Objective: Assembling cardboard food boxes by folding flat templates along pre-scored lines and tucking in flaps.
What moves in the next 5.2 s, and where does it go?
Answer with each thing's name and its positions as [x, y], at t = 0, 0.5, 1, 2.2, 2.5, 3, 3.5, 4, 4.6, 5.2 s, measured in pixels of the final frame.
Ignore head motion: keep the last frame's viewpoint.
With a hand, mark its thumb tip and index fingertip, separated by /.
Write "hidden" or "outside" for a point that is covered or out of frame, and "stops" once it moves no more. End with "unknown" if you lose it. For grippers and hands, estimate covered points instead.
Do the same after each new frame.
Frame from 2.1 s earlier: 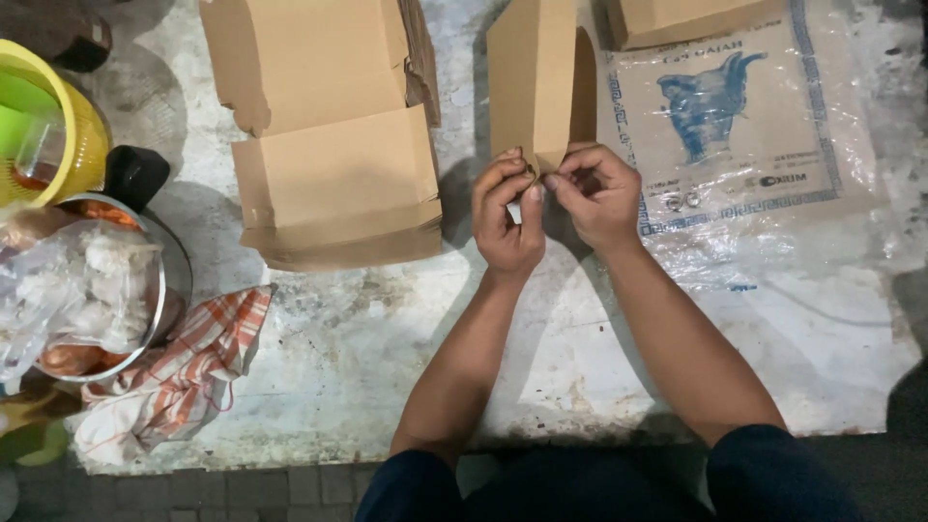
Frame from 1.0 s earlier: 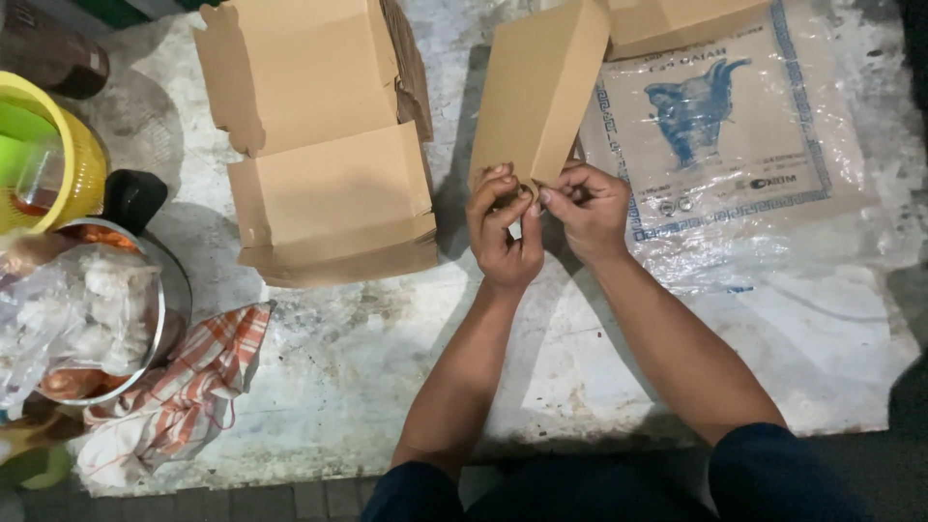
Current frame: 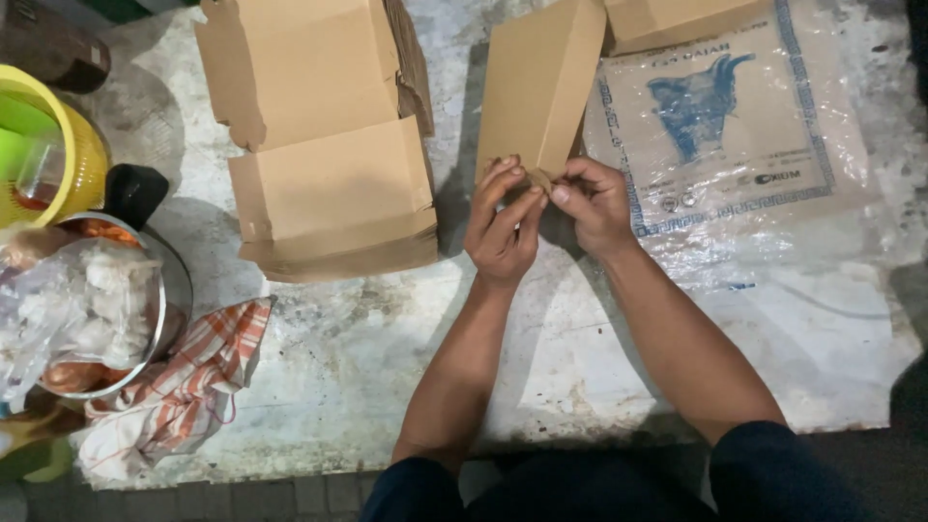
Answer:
brown cardboard food box: [539, 90] [537, 90] [552, 144] [531, 90] [516, 87] [493, 110] [494, 108] [502, 105] [576, 87] [559, 108]
left hand: [544, 189]/[543, 184] [539, 188]/[524, 178] [455, 196]/[442, 179] [546, 195]/[517, 165] [524, 176]/[500, 160] [540, 184]/[531, 178] [540, 181]/[536, 179] [542, 187]/[552, 179] [519, 191]/[484, 163] [546, 178]/[482, 123]
right hand: [551, 184]/[553, 181] [547, 187]/[541, 189] [710, 114]/[728, 74] [555, 183]/[563, 172] [557, 183]/[559, 175] [551, 189]/[561, 180] [546, 196]/[558, 180] [556, 179]/[572, 175] [676, 119]/[702, 92] [631, 146]/[645, 111]

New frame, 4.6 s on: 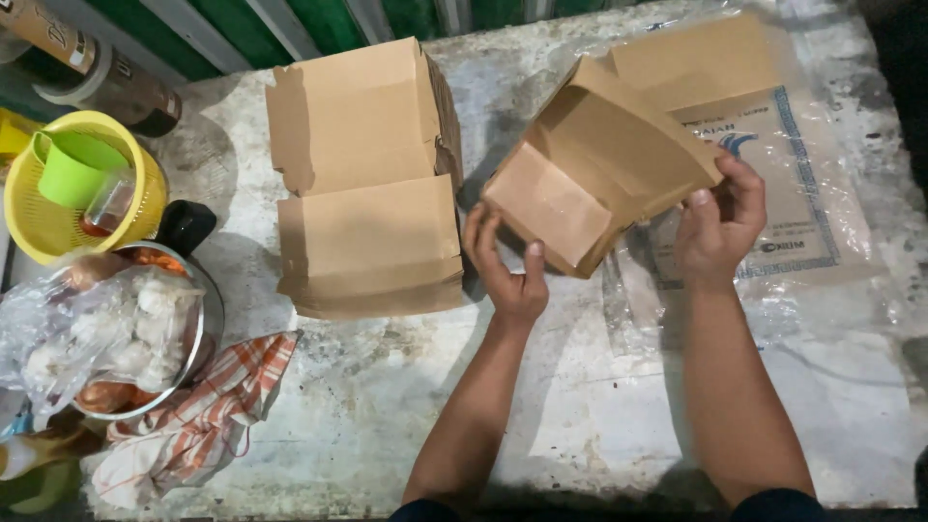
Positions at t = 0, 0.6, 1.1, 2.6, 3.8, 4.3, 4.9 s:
brown cardboard food box: [594, 162] [578, 178] [569, 189] [555, 184] [570, 167] [678, 77] [694, 52]
left hand: [540, 249]/[510, 223] [565, 239]/[509, 187] [592, 251]/[545, 199] [598, 248]/[590, 235] [576, 249]/[571, 220] [572, 251]/[539, 213] [572, 251]/[541, 219]
right hand: [684, 194]/[707, 172] [643, 214]/[656, 185] [631, 214]/[642, 186] [600, 239]/[609, 205] [601, 228]/[628, 206] [742, 117]/[788, 79] [758, 92]/[765, 55]

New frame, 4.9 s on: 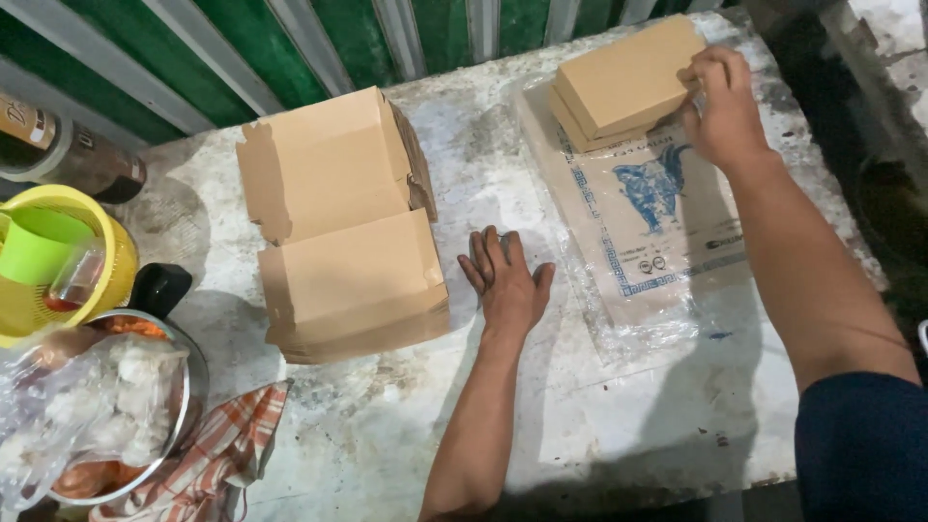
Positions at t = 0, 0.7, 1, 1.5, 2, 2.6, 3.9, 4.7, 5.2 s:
brown cardboard food box: [629, 75] [625, 76] [642, 120] stops
brown cardboard box template: [342, 226] [342, 226] [342, 226] [342, 226] [342, 241] [338, 235] [562, 252] [523, 228] [505, 228]
left hand: [548, 265]/[515, 238] [548, 265]/[515, 238] [552, 264]/[528, 238] [474, 271]/[442, 262] [434, 260]/[419, 258] [404, 258]/[410, 262] [633, 375]/[618, 362] [599, 327]/[594, 320] [575, 311]/[574, 310]
right hand: [689, 105]/[690, 73] [703, 94]/[687, 75] [680, 145]/[684, 108] [564, 317]/[560, 290] [553, 336]/[544, 325] [552, 335]/[544, 327] [611, 268]/[605, 235] [603, 302]/[594, 261] [590, 314]/[587, 272]

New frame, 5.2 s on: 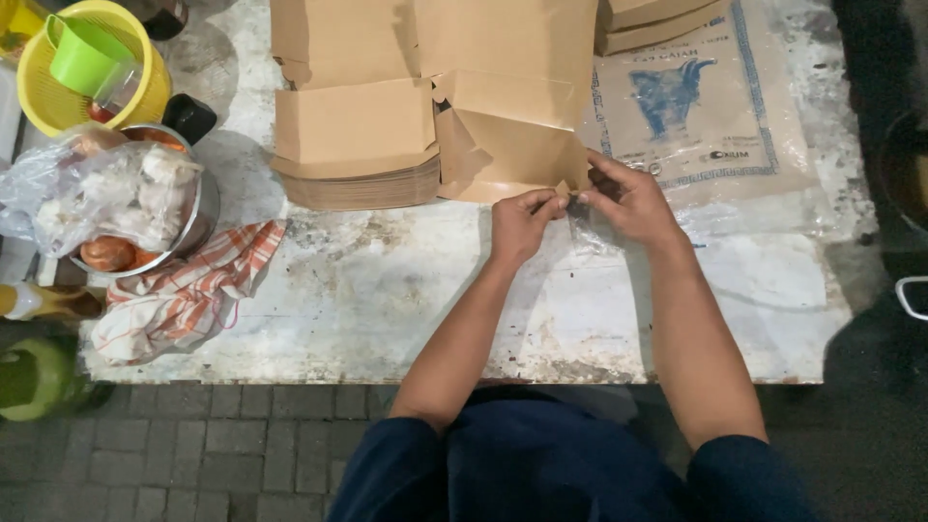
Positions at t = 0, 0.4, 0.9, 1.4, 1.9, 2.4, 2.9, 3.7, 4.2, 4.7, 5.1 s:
brown cardboard box template: [508, 90] [509, 91] [509, 89] [508, 89] [583, 83] [534, 81] [549, 73] [590, 78] [601, 77] [585, 79] [589, 85]
left hand: [564, 201]/[563, 200] [562, 198]/[565, 195] [563, 198]/[561, 191] [561, 200]/[561, 183] [512, 172]/[484, 156] [514, 174]/[516, 197] [548, 193]/[526, 157] [548, 195]/[537, 154] [553, 199]/[541, 153] [554, 196]/[536, 164] [513, 182]/[501, 159]
right hand: [575, 197]/[579, 152] [574, 201]/[577, 150] [569, 203]/[575, 150] [567, 199]/[572, 163] [650, 154]/[668, 120] [544, 232]/[546, 201] [574, 185]/[575, 183] [563, 191]/[562, 187] [563, 192]/[564, 185] [563, 198]/[551, 189] [602, 177]/[597, 151]

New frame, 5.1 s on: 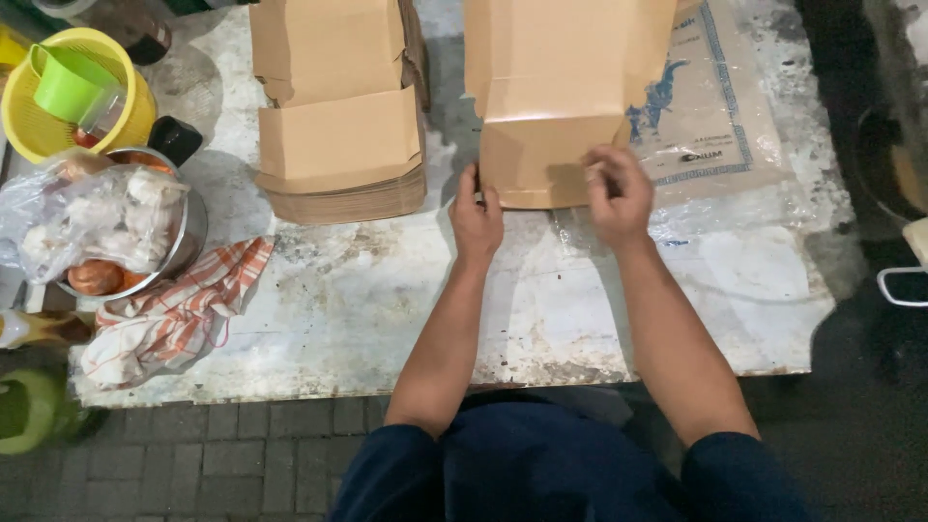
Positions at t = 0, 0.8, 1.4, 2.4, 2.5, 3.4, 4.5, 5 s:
brown cardboard box template: [563, 90] [538, 135] [502, 119] [576, 144] [574, 142] [558, 163] [492, 182] [469, 198]
left hand: [496, 187]/[483, 165] [422, 175]/[430, 146] [440, 189]/[414, 164] [511, 209]/[519, 207] [523, 207]/[530, 204] [516, 215]/[526, 209] [460, 248]/[420, 214] [519, 220]/[496, 191]
right hand: [582, 178]/[575, 153] [619, 159]/[618, 119] [550, 182]/[543, 202] [535, 208]/[534, 203] [543, 208]/[536, 201] [534, 206]/[538, 186] [565, 185]/[579, 151] [549, 196]/[547, 183]

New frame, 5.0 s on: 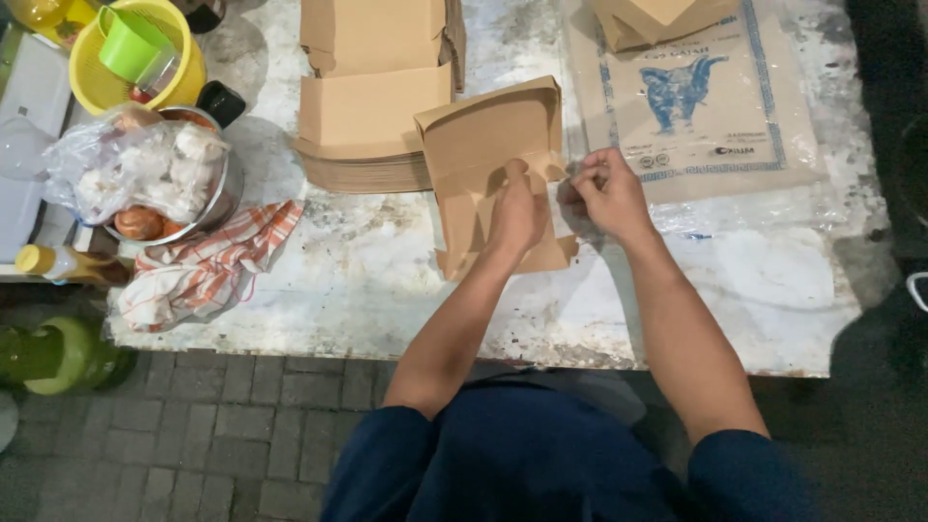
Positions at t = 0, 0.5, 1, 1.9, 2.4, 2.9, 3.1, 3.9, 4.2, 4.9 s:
brown cardboard box template: [496, 177] [501, 177] [488, 192] [494, 201] [490, 195] [482, 193] [483, 191] [480, 183] [482, 186] [473, 191]
left hand: [544, 201]/[523, 172] [548, 203]/[549, 187] [532, 201]/[532, 203] [534, 208]/[535, 216] [532, 207]/[531, 206] [525, 207]/[522, 201] [506, 189]/[505, 183] [532, 202]/[523, 188] [518, 194]/[527, 189] [518, 197]/[520, 188]
right hand: [575, 181]/[574, 168] [554, 192]/[569, 161] [565, 216]/[551, 198] [554, 201]/[548, 199] [544, 213]/[550, 186] [539, 210]/[539, 186] [559, 205]/[555, 168] [555, 198]/[572, 199] stops

